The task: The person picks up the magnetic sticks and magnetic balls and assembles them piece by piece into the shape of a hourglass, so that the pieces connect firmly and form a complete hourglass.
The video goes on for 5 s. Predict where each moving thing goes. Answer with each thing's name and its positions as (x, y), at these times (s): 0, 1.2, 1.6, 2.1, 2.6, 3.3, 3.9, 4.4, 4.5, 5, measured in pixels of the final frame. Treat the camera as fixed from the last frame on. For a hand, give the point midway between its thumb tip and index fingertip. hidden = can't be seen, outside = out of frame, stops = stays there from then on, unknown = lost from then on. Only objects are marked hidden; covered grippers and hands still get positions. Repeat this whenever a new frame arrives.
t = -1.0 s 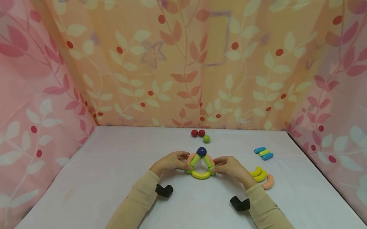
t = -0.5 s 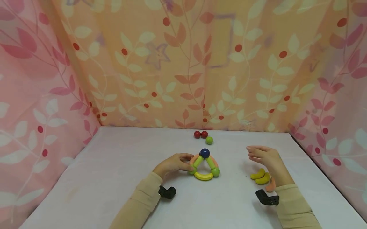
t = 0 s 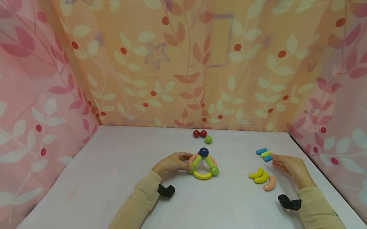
blue magnetic stick: (268, 158) (268, 158) (267, 159) (227, 146) (204, 140) (200, 142) stops
right hand: (275, 156) (272, 157) (268, 156) (227, 144) (204, 138) (199, 140) (232, 136) (261, 144) (263, 147) (271, 152)

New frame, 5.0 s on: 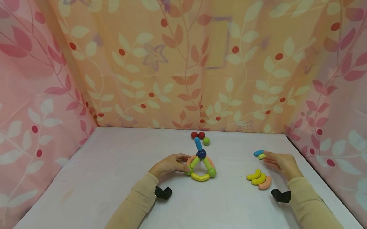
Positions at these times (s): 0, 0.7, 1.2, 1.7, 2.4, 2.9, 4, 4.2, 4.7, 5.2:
lime green magnetic stick: (262, 156) (262, 156) (262, 156) (262, 156) (256, 149) (231, 144) (209, 144) stops
left hand: (191, 164) (191, 165) (191, 165) (191, 165) (191, 165) (191, 165) (190, 165) (191, 165) (189, 165) (186, 144)
right hand: (269, 154) (266, 154) (266, 154) (266, 155) (256, 148) (232, 142) (211, 143) (209, 144) (209, 146) (211, 163)

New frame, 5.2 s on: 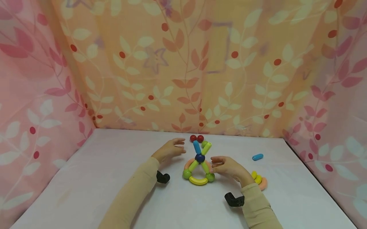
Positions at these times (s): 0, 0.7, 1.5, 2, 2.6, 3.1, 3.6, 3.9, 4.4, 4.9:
red magnetic ball: (193, 139) (193, 139) (191, 139) (183, 148) (188, 133) (193, 137) stops
left hand: (185, 147) (191, 138) (196, 144) (185, 147) (187, 133) (193, 137) (193, 138) (194, 140) (194, 143) (194, 144)
right hand: (210, 166) (208, 171) (209, 171) (209, 171) (209, 171) (209, 171) (209, 171) (213, 160) (210, 145) (206, 144)

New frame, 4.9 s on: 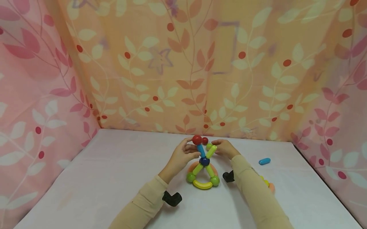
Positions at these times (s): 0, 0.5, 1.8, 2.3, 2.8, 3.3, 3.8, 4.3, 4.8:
green magnetic ball: (209, 147) (209, 147) (218, 142) stops
peach curved magnetic stick: (272, 188) (272, 188) (272, 188) (272, 188) (272, 188) (272, 188) (269, 192) (269, 193) (258, 165)
right hand: (210, 147) (210, 148) (219, 141) (242, 149) (267, 173) (279, 188) (272, 189) (272, 188) (256, 162)

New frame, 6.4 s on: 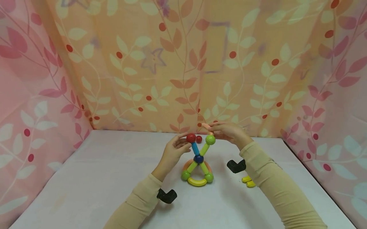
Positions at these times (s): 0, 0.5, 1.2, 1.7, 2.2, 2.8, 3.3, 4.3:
peach curved magnetic stick: (208, 127) (203, 130) (202, 133) (202, 134) (203, 135) (202, 135) (203, 135) (196, 135)
right hand: (208, 127) (203, 128) (202, 132) (203, 134) (202, 134) (203, 131) (217, 162) (209, 171)

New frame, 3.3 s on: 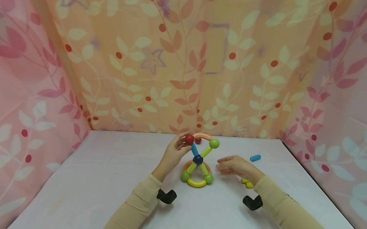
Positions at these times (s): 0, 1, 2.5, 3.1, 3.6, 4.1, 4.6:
green magnetic ball: (214, 144) (208, 139) (205, 136) stops
peach curved magnetic stick: (202, 135) (196, 136) (192, 135) stops
blue magnetic stick: (255, 158) (255, 158) (255, 158) (255, 158) (255, 160) (237, 153) (212, 152)
right hand: (217, 163) (209, 171) (263, 157) (257, 156) (257, 158) (237, 153) (213, 152)

